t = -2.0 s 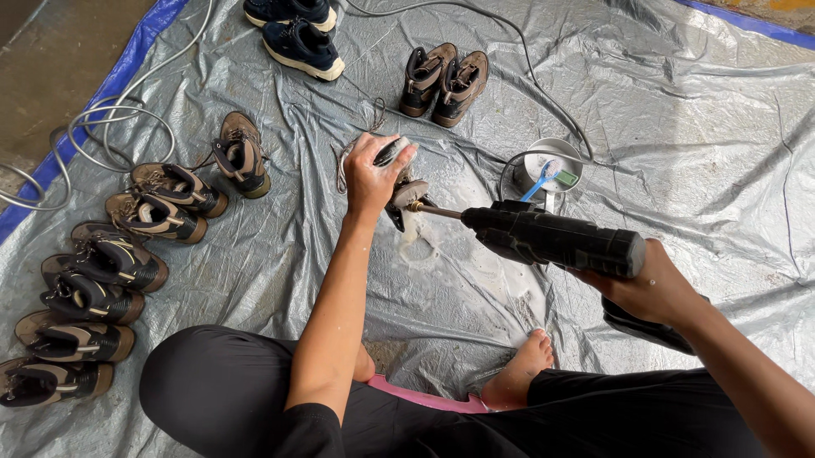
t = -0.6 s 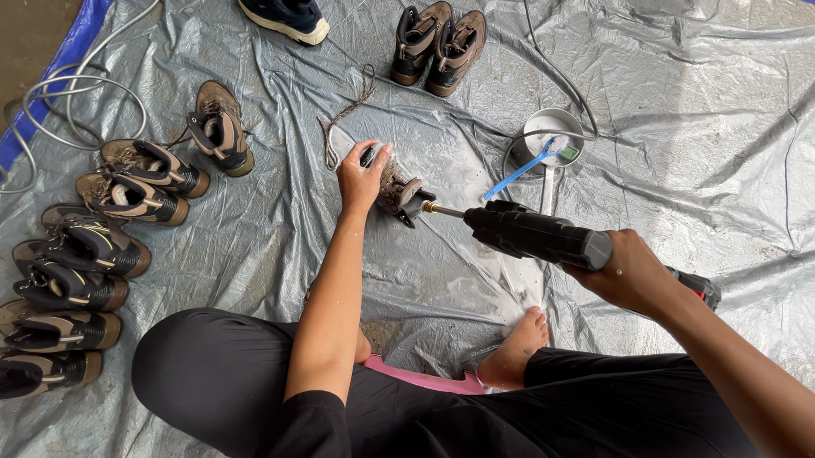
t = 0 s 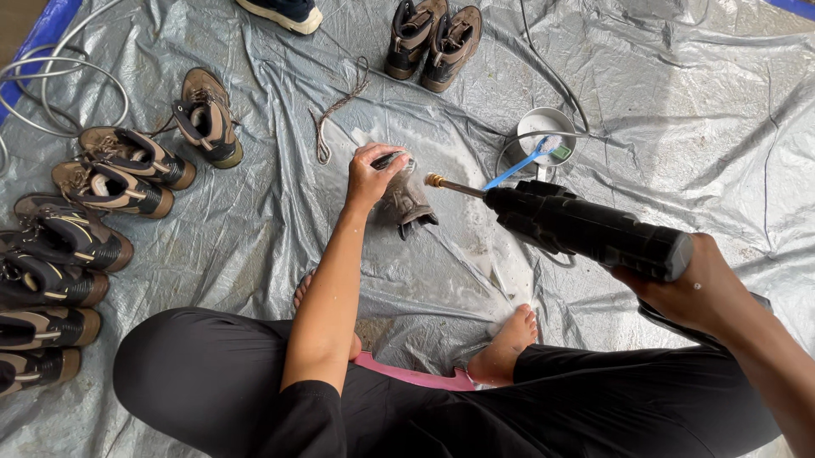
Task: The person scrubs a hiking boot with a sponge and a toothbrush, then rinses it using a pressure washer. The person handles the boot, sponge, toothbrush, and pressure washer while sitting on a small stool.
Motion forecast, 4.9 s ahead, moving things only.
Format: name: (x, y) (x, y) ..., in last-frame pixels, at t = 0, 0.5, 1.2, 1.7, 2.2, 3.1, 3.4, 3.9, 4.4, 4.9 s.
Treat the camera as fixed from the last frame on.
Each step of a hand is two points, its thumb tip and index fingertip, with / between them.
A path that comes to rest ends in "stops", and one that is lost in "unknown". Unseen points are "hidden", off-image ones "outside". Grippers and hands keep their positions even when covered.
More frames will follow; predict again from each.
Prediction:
brown hiking boot: (404, 197) (382, 196) (379, 185) (389, 170) (389, 168) (402, 186) (401, 185) (405, 185) (395, 186) (394, 186)
black cordless pressure washer: (586, 230) (566, 231) (557, 232) (564, 241) (550, 235) (582, 235) (570, 243) (565, 238) (554, 230) (555, 191)
left hand: (405, 158)/(401, 152) (388, 151)/(348, 148) (386, 155)/(361, 140) (386, 163)/(379, 142) (385, 160)/(382, 134) (378, 167)/(390, 146) (384, 161)/(383, 157) (387, 158)/(367, 155) (374, 157)/(346, 171) (368, 163)/(348, 171)
right hand: (615, 273)/(643, 278) (595, 271)/(616, 271) (590, 268)/(612, 266) (592, 277)/(621, 283) (577, 271)/(610, 275) (604, 276)/(622, 272) (599, 277)/(627, 280) (593, 273)/(621, 277) (582, 264)/(606, 268) (573, 223)/(596, 210)

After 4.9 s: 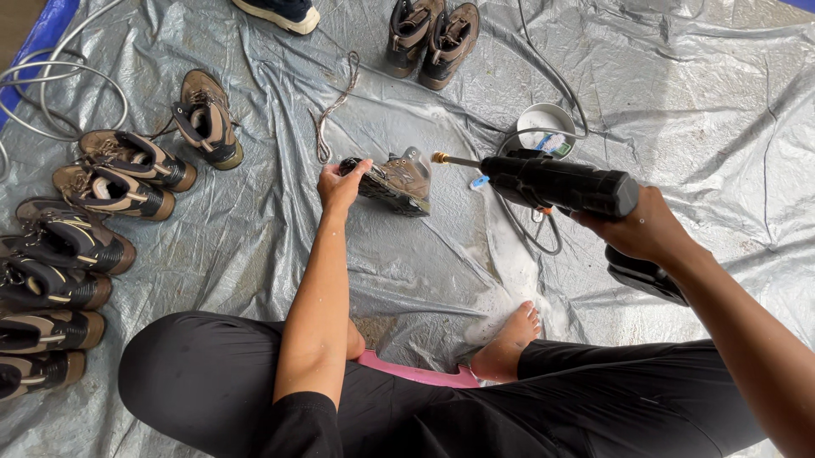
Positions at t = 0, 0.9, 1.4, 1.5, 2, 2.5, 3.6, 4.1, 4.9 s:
brown hiking boot: (396, 183) (418, 202) (408, 201) (403, 202) (403, 197) (391, 165) (419, 146) (408, 150) (395, 167)
black cordless pressure washer: (558, 186) (592, 218) (559, 231) (553, 233) (546, 240) (553, 247) (555, 237) (570, 236) (570, 244)
left hand: (370, 160)/(350, 170) (398, 166)/(402, 150) (388, 169)/(388, 151) (386, 168)/(383, 149) (392, 154)/(379, 155) (363, 120)/(358, 127) (435, 108)/(413, 88) (389, 103)/(375, 99) (348, 129)/(349, 133)
right hand: (577, 217)/(599, 204) (620, 257)/(630, 247) (587, 268)/(600, 263) (584, 268)/(608, 269) (578, 278)/(601, 282) (585, 285)/(604, 287) (585, 276)/(600, 273) (595, 277)/(620, 280) (600, 286)/(621, 289)

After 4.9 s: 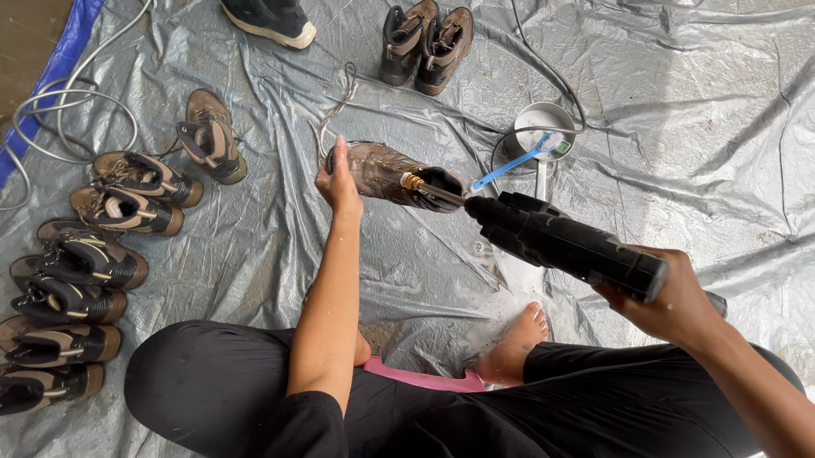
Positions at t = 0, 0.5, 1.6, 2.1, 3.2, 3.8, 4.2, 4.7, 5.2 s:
brown hiking boot: (388, 174) (403, 195) (386, 185) (393, 183) (382, 165) (395, 183) (388, 190) (388, 195) (403, 203)
black cordless pressure washer: (564, 243) (557, 235) (572, 233) (596, 224) (545, 230) (549, 201) (549, 183) (559, 209) (581, 189)
left hand: (340, 140)/(342, 144) (392, 157)/(387, 152) (380, 148)/(374, 137) (393, 164)/(392, 145) (382, 155)/(339, 147) (364, 172)/(350, 153) (351, 175)/(344, 162) (361, 158)/(350, 155) (384, 142)/(385, 155)
right hand: (597, 285)/(618, 287) (588, 276)/(619, 284) (602, 277)/(623, 281) (616, 265)/(626, 260) (577, 267)/(602, 268) (576, 230)/(586, 213) (582, 211)/(591, 197) (596, 236)/(611, 228) (615, 222)/(628, 209)

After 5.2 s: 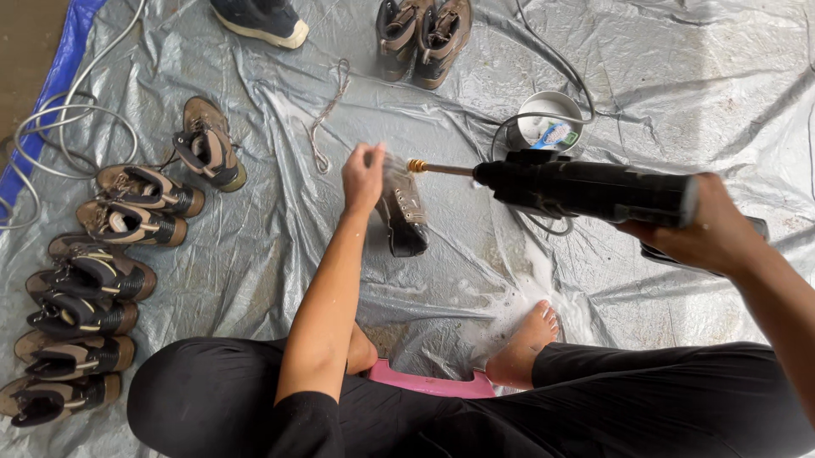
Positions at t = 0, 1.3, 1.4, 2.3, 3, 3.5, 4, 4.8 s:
brown hiking boot: (401, 207) (399, 205) (397, 205) (397, 204) (377, 147) (375, 100) (378, 79) (330, 106)
black cordless pressure washer: (583, 191) (568, 224) (556, 228) (512, 217) (527, 197) (545, 189) (561, 204) (537, 208)
left hand: (378, 146)/(380, 159) (419, 204)/(411, 213) (417, 219)/(412, 216) (374, 185)/(340, 201) (353, 128)/(346, 132) (388, 84)/(363, 49) (394, 67)/(369, 20) (258, 86)/(276, 69)
right hand: (621, 226)/(634, 211) (610, 258)/(628, 253) (597, 259)/(615, 255) (542, 242)/(558, 240) (537, 222)/(548, 236) (555, 226)/(563, 244) (578, 243)/(580, 238) (547, 240)/(557, 259)

